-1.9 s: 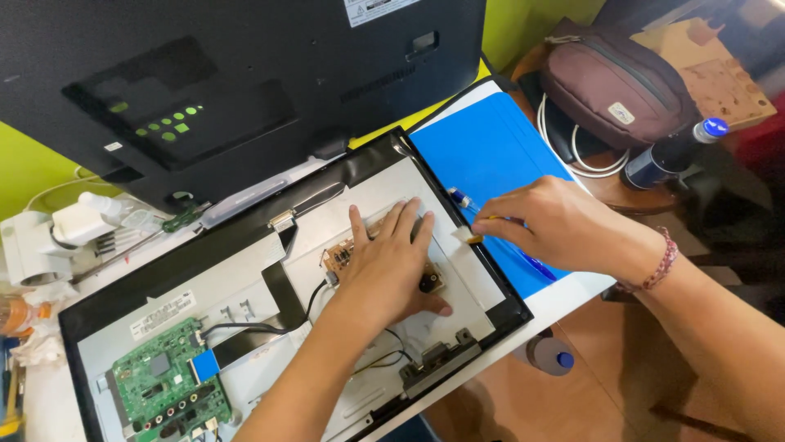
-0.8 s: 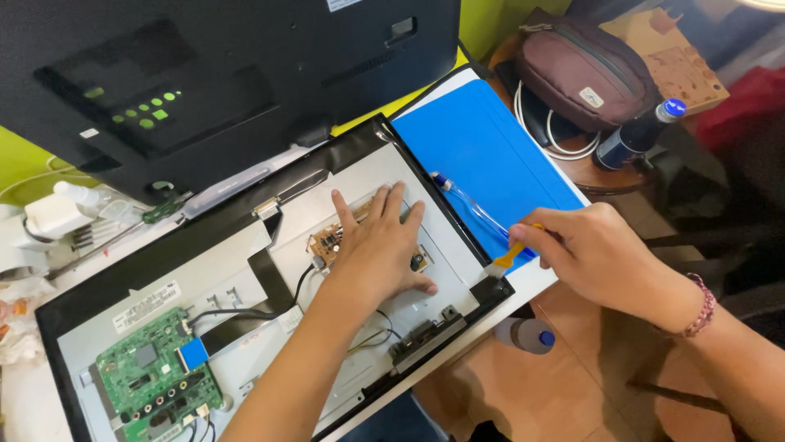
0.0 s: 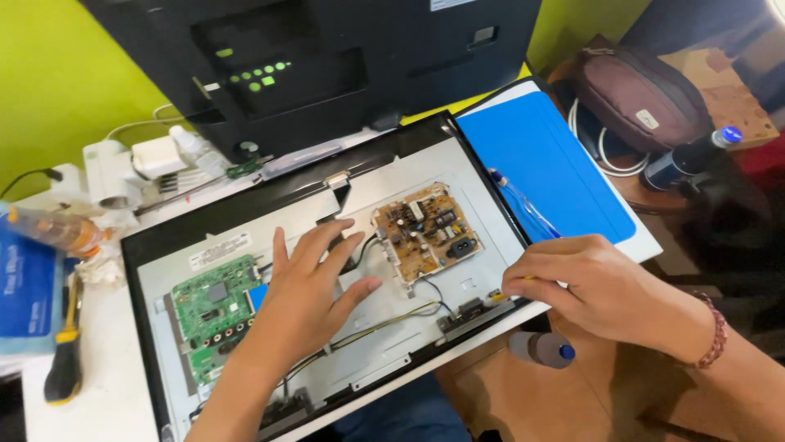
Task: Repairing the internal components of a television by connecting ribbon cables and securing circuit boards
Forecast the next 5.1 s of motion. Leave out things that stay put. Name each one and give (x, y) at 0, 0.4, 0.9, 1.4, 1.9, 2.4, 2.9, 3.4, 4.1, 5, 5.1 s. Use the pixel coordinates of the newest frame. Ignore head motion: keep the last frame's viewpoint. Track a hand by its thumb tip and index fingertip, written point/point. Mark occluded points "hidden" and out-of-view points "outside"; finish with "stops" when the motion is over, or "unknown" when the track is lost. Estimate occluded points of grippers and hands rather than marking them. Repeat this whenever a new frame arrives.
small yellow-handled brush: (505, 292) (428, 351) (428, 353) (428, 355) (447, 357) (447, 372) (447, 356) (445, 347) (432, 374) (441, 356) (430, 374)
left hand: (374, 284)/(362, 237) (362, 381)/(349, 333) (357, 409)/(353, 365) (361, 406)/(356, 366) (371, 395)/(362, 368) (377, 388)/(373, 360) (381, 386)/(378, 359) (384, 396)/(380, 359) (386, 398)/(383, 356) (385, 398)/(384, 356) (379, 405)/(382, 359)
right hand: (513, 289)/(503, 290) (414, 360)/(419, 360) (402, 371)/(423, 366) (438, 337)/(425, 348) (467, 334)/(451, 348) (471, 347)/(451, 363) (476, 334)/(453, 344) (475, 336)/(452, 335) (461, 358)/(437, 359) (469, 355)/(448, 351) (457, 359)/(436, 366)

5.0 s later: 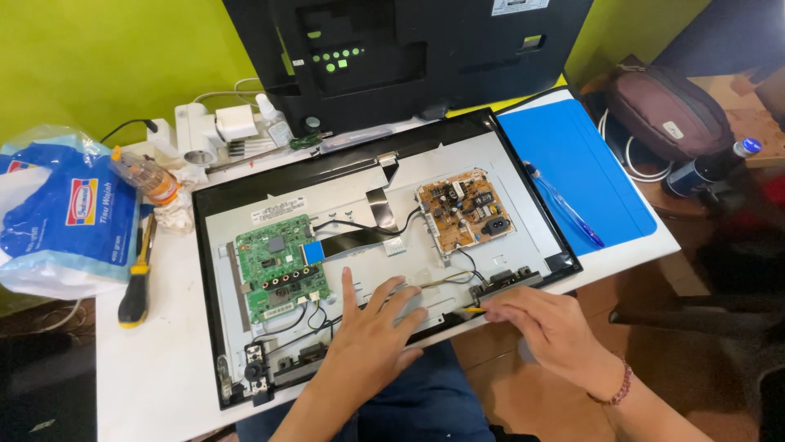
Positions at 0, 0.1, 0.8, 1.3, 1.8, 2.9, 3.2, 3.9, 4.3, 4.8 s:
small yellow-handled brush: (480, 311) (469, 326) (447, 351) (446, 355) (447, 354) (439, 352) (435, 352) (444, 336) (437, 344) (437, 345)
left hand: (419, 354)/(422, 314) (413, 359)/(420, 315) (399, 363)/(403, 316) (400, 361)/(401, 319) (400, 360)/(399, 321) (396, 335)/(393, 330) (395, 335)/(391, 328) (391, 328)/(379, 331) (390, 331)/(383, 339) (391, 331)/(383, 337)
right hand: (507, 309)/(486, 308) (496, 312)/(473, 321) (455, 402)/(457, 385) (452, 406)/(456, 391) (451, 408)/(456, 390) (448, 401)/(448, 384) (463, 381)/(452, 371) (460, 368)/(461, 357) (443, 382)/(449, 374) (444, 386)/(447, 377)

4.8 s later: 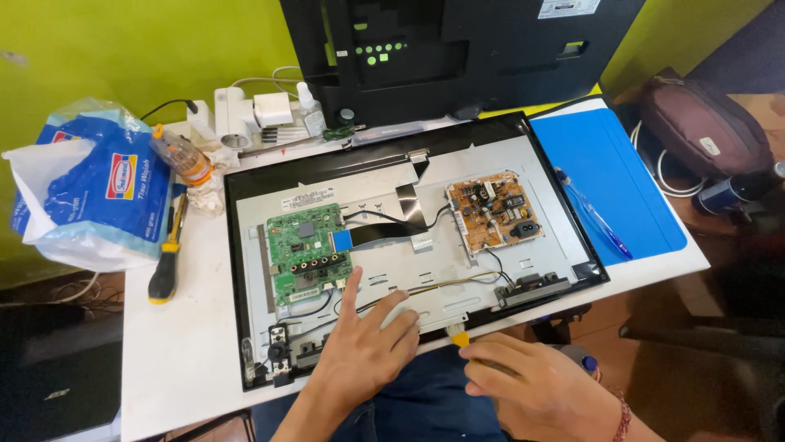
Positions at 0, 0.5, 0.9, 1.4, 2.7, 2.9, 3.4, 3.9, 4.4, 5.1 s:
small yellow-handled brush: (464, 344) (460, 348) (464, 342) (440, 340) (398, 344) (404, 344) (407, 343) (388, 337) (381, 349) (516, 145)
left hand: (420, 326)/(411, 332) (419, 325)/(410, 331) (419, 324)/(409, 332) (418, 325)/(408, 333) (253, 371)/(259, 316) (260, 373)/(266, 319) (259, 374)/(266, 321) (241, 375)/(263, 323) (231, 375)/(260, 322) (227, 370)/(263, 324)
right hand: (470, 385)/(473, 376) (465, 389)/(471, 386) (466, 385)/(475, 383) (474, 332)/(450, 334) (410, 373)/(411, 362) (430, 319)/(409, 334) (420, 309)/(407, 333) (408, 329)/(392, 325) (402, 328)/(386, 336) (557, 132)/(539, 145)

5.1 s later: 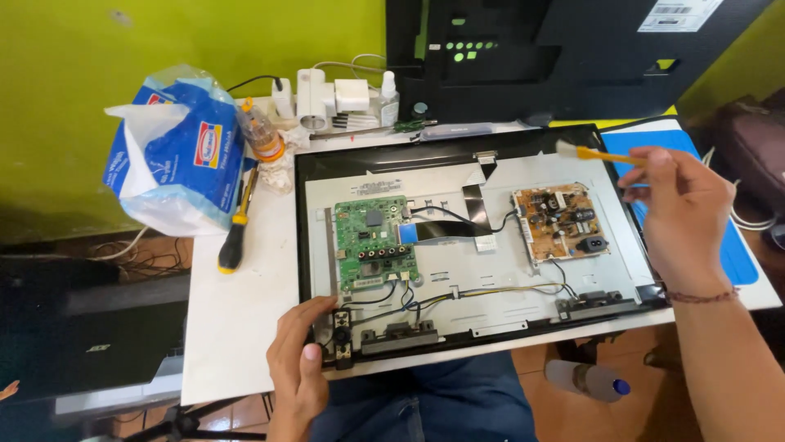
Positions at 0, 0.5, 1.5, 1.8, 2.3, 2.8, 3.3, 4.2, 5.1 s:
small yellow-handled brush: (604, 156) (647, 163) (647, 169) stops
left hand: (307, 346)/(333, 305) (290, 322)/(327, 301) (305, 244)/(312, 239) (301, 238)/(314, 239) (304, 238)/(312, 237) (304, 238)/(312, 237) (308, 239)/(309, 235) stops
right hand: (657, 148)/(629, 159) (643, 185)/(646, 166) (591, 190)/(585, 188) (589, 191)/(585, 190) (588, 189)/(590, 184) (597, 188)/(592, 189) (598, 190)/(593, 186) (583, 191)/(596, 190) (585, 185)/(603, 189)

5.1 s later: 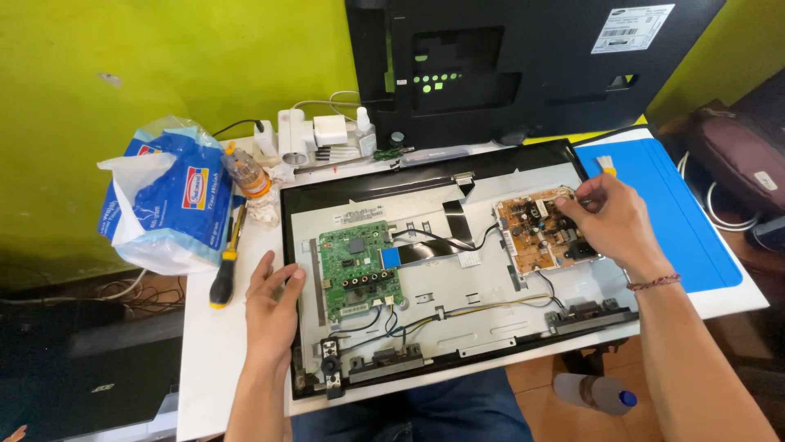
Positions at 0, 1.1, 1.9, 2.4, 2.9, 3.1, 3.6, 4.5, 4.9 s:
silver TV back panel with circuit boards: (450, 265) (448, 266) (448, 267) (445, 265) (442, 259) (440, 257) stops
left hand: (299, 271)/(298, 266) (290, 272)/(290, 263) (293, 267)/(290, 254) (290, 268)/(287, 252) (288, 263)/(285, 248) (288, 261)/(282, 247) (290, 266)/(281, 253) (301, 272)/(293, 272) (299, 273)/(292, 277)
right hand: (558, 199)/(576, 201) (551, 203)/(570, 210) (547, 210)/(570, 212) (546, 209)/(570, 212) (542, 203)/(565, 207) (541, 201)/(565, 205) (538, 196)/(558, 203) (534, 202)/(553, 203) (543, 195)/(557, 199)

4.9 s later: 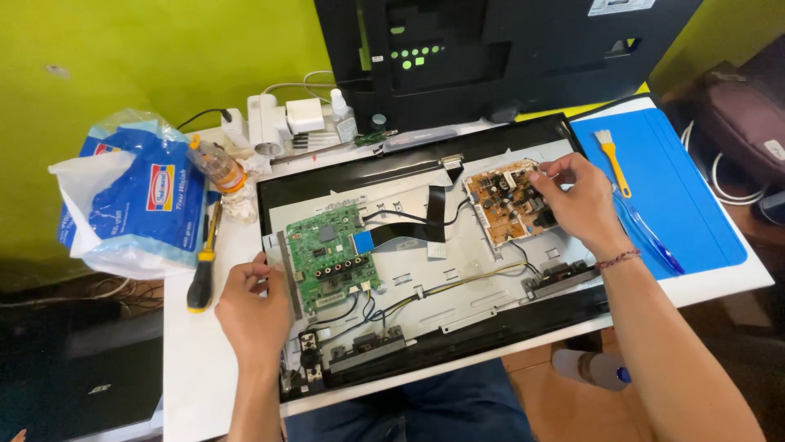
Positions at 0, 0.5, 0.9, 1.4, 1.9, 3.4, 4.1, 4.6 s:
blue and clear toothbrush: (646, 228) (646, 228) (646, 228) (643, 214) (618, 289) (593, 318) (586, 318) (573, 320)
left hand: (278, 271)/(271, 276) (330, 258)/(322, 251) (431, 249)/(426, 246) (433, 258)/(432, 258) (515, 358)/(518, 349) (515, 348)/(509, 343) (514, 348)/(511, 341) (486, 362)/(483, 356)
right hand: (534, 177)/(549, 180) (640, 168)/(638, 164) (618, 182)/(617, 178) (620, 209)/(627, 207) (609, 303)/(606, 292) (588, 328)/(581, 327) (577, 323)/(574, 323) (562, 327)/(564, 329)

